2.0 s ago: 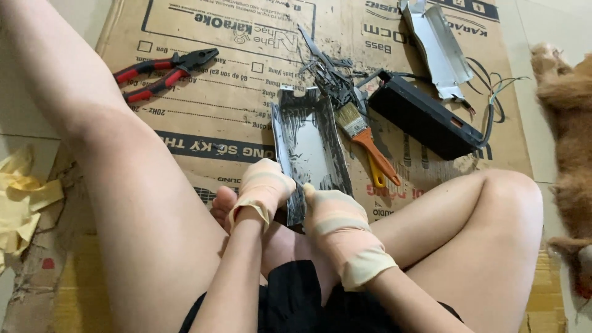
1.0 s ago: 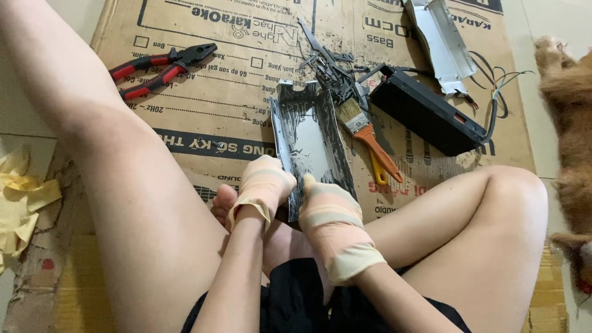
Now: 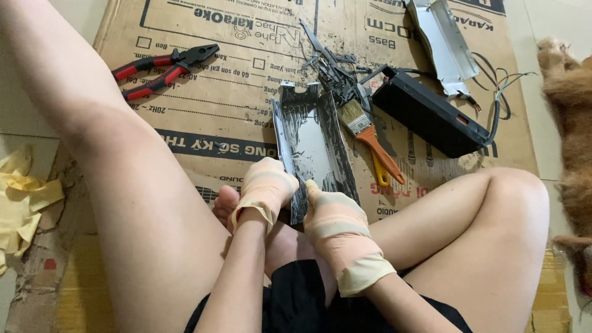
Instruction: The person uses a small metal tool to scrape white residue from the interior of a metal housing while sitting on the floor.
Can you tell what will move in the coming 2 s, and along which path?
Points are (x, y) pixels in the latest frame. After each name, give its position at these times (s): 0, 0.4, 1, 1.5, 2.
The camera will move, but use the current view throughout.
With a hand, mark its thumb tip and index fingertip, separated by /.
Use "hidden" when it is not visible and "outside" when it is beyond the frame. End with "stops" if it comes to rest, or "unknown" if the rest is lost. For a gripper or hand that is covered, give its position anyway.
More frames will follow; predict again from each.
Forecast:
right hand: (310, 197)/(307, 184) (315, 206)/(311, 179) (317, 205)/(308, 177) (323, 201)/(311, 176) (317, 197)/(306, 179)

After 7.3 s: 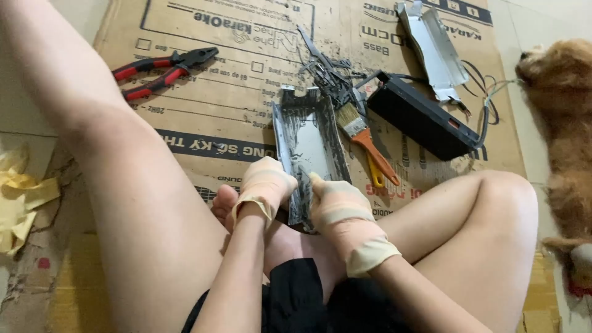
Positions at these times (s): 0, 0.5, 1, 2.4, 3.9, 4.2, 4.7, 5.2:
open metal housing with residue: hidden hidden (308, 156) (308, 158) (308, 152) (308, 178) (310, 155) (311, 156)
small metal scraping tool: (306, 174) (299, 162) (298, 176) (299, 175) (300, 161) (299, 161) (299, 160) (305, 162)
right hand: (315, 195)/(304, 179) (313, 181)/(301, 175) (308, 186)/(303, 175) (309, 182)/(311, 190) (309, 177)/(302, 168) (298, 144)/(298, 147) (309, 179)/(306, 164) (317, 182)/(305, 170)

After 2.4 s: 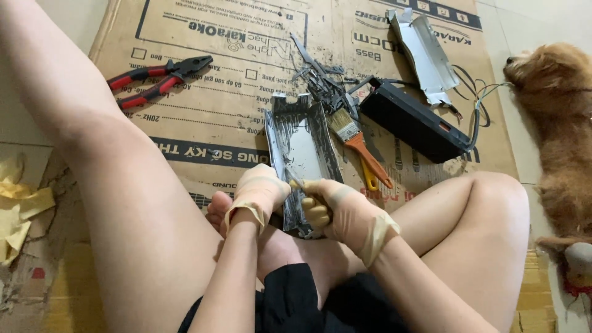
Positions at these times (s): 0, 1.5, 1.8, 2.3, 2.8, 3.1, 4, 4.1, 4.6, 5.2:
open metal housing with residue: (302, 161) (302, 156) (302, 182) (304, 158) (305, 159) (304, 159) stops
small metal scraping tool: (293, 179) (294, 164) (293, 164) (293, 164) (299, 165) (296, 163) (298, 163) (298, 164) (295, 152) (298, 158)
right hand: (303, 185)/(305, 193) (303, 180)/(296, 171) (292, 148)/(292, 151) (303, 182)/(300, 167) (311, 184)/(300, 173) (315, 177)/(301, 165) (309, 171)/(298, 166) (307, 171)/(300, 168) (295, 153)/(299, 164) (311, 175)/(306, 176)

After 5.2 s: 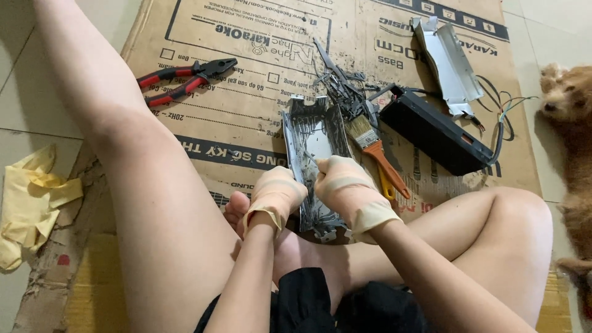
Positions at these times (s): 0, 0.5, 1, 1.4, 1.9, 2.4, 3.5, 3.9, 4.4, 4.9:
small metal scraping tool: (313, 160) (312, 151) (312, 155) (314, 144) (309, 160) (315, 145) (313, 151) (316, 151) stops
right hand: (325, 177)/(320, 178) (317, 159)/(313, 160) (307, 153)/(318, 162) (312, 162)/(315, 157) (311, 167)/(316, 171) (312, 157)/(316, 161) (310, 160)/(316, 165) (318, 159)/(319, 161) (313, 157)/(319, 163) (326, 165)/(316, 156)

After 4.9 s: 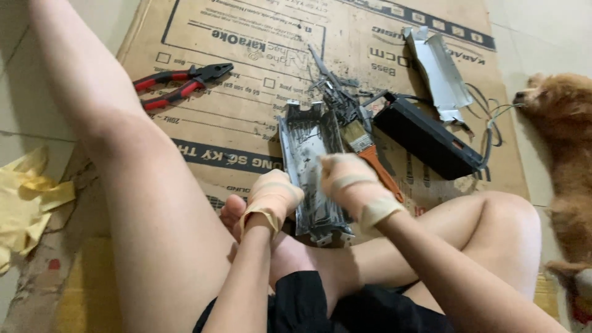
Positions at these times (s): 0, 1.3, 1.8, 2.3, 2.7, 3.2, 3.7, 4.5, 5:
small metal scraping tool: (317, 157) (318, 160) (309, 170) (312, 165) (313, 170) (316, 159) (308, 170) (311, 169) (308, 157)
right hand: (326, 168)/(315, 159) (330, 174)/(321, 168) (325, 183)/(314, 176) (325, 176)/(317, 172) (325, 182)/(313, 175) (329, 175)/(322, 176) (323, 182)/(315, 182) (321, 179)/(308, 170) (321, 172)/(308, 166)

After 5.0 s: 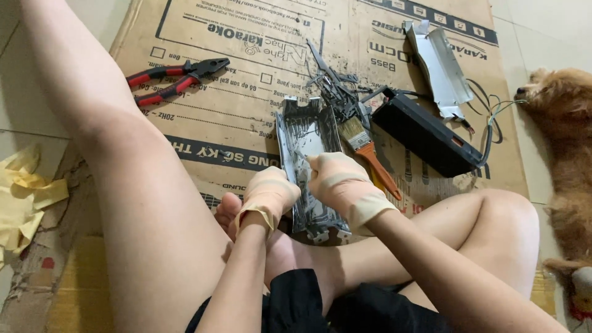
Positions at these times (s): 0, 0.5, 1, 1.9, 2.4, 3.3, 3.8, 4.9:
open metal housing with residue: (307, 165) (308, 173) (307, 164) (308, 172) (298, 109) (320, 142) (325, 133) (339, 185)
small metal scraping tool: (304, 156) (306, 133) (306, 150) (345, 141) (380, 175) (388, 141) (414, 141) (345, 179)
left hand: (289, 192)/(286, 194) (290, 192)/(286, 192) (285, 192)/(285, 193) (285, 180)/(282, 188) (321, 130)/(328, 127) (324, 162)/(337, 159) (308, 142)/(319, 141) (327, 163)/(303, 174)
right hand: (318, 171)/(305, 165) (306, 144)/(305, 141) (306, 162)/(310, 162) (354, 159)/(352, 150) (388, 195)/(381, 190) (378, 163)/(378, 153) (407, 165)/(405, 151) (352, 192)/(349, 181)

